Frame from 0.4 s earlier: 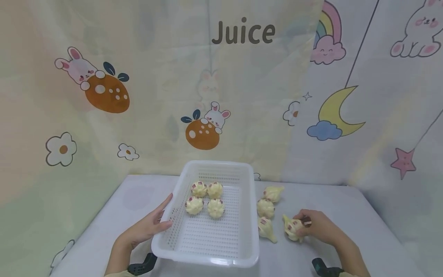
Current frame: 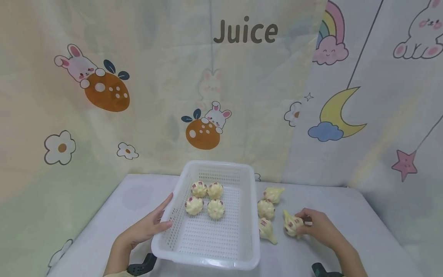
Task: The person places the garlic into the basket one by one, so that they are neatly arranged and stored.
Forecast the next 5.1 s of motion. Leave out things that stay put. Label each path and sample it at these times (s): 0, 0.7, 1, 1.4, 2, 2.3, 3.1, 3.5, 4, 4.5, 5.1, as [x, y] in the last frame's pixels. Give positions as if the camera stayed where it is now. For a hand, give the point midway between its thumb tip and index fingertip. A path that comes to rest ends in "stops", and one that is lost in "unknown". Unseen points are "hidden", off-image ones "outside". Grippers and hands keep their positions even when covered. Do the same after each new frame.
cream garlic bulb with purple marks: [293, 225] [288, 219] [284, 212] [282, 207] [268, 204] [250, 203] [228, 193] [209, 187] [198, 209] [199, 221] [196, 219]
right hand: [297, 228] [293, 221] [290, 215] [289, 208] [275, 207] [257, 206] [233, 191] [215, 187] [204, 210] [205, 221] [200, 221]

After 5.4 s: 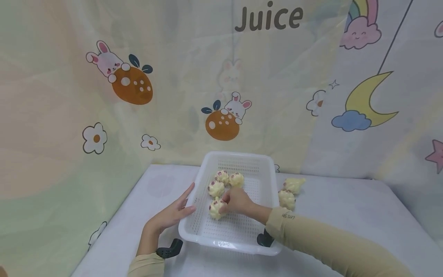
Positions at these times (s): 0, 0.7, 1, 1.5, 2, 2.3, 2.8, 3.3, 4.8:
cream garlic bulb with purple marks: [288, 219] [288, 219] [288, 219] [288, 219] [288, 219] [288, 219] [288, 219] [288, 224] [294, 233]
right hand: [223, 212] [219, 208] [217, 207] [222, 188] [283, 181] [296, 201] [288, 214] [284, 220] [292, 232]

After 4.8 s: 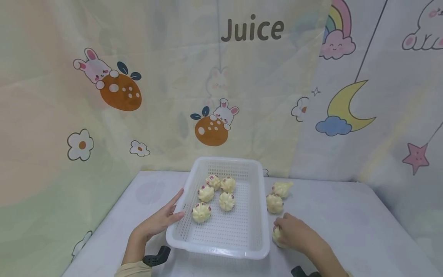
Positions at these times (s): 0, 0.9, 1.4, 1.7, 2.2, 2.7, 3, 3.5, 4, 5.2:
cream garlic bulb with purple marks: [280, 235] [287, 232] [286, 223] [284, 222] [284, 215] [279, 203] [266, 199] [239, 200] [231, 215] [226, 212]
right hand: [279, 235] [291, 232] [290, 225] [290, 225] [288, 218] [286, 205] [270, 201] [244, 201] [234, 216] [229, 213]

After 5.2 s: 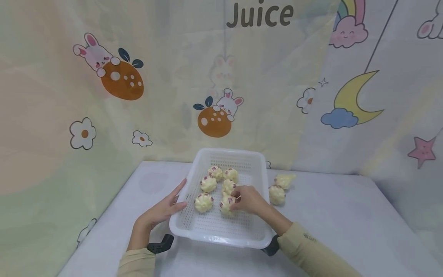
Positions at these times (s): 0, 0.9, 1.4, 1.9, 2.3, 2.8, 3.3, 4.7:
right hand: [232, 205] [231, 203] [230, 203] [230, 198] [246, 183] [282, 184] [282, 192] [281, 195]

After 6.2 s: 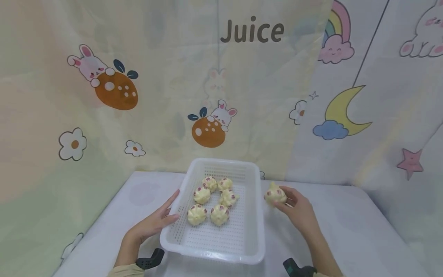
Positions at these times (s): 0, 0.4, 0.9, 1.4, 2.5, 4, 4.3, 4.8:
cream garlic bulb with purple marks: [276, 195] [268, 196] [252, 201] [231, 211] [210, 233] [198, 238] [197, 238] [192, 236]
right hand: [278, 195] [271, 196] [255, 203] [236, 214] [213, 237] [204, 242] [203, 241] [199, 242]

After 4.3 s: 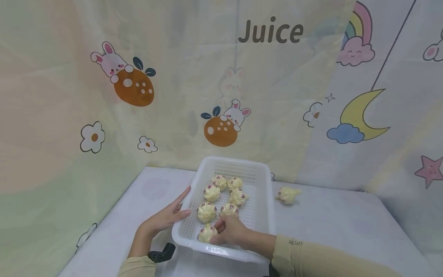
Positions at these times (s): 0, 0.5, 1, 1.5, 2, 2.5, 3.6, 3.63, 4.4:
cream garlic bulb with purple marks: [237, 198] [237, 198] [237, 198] [237, 198] [237, 197] [235, 198] [232, 204] [233, 203] [228, 201]
right hand: [214, 239] [210, 239] [216, 231] [244, 185] [238, 190] [238, 201] [236, 202] [236, 202] [233, 200]

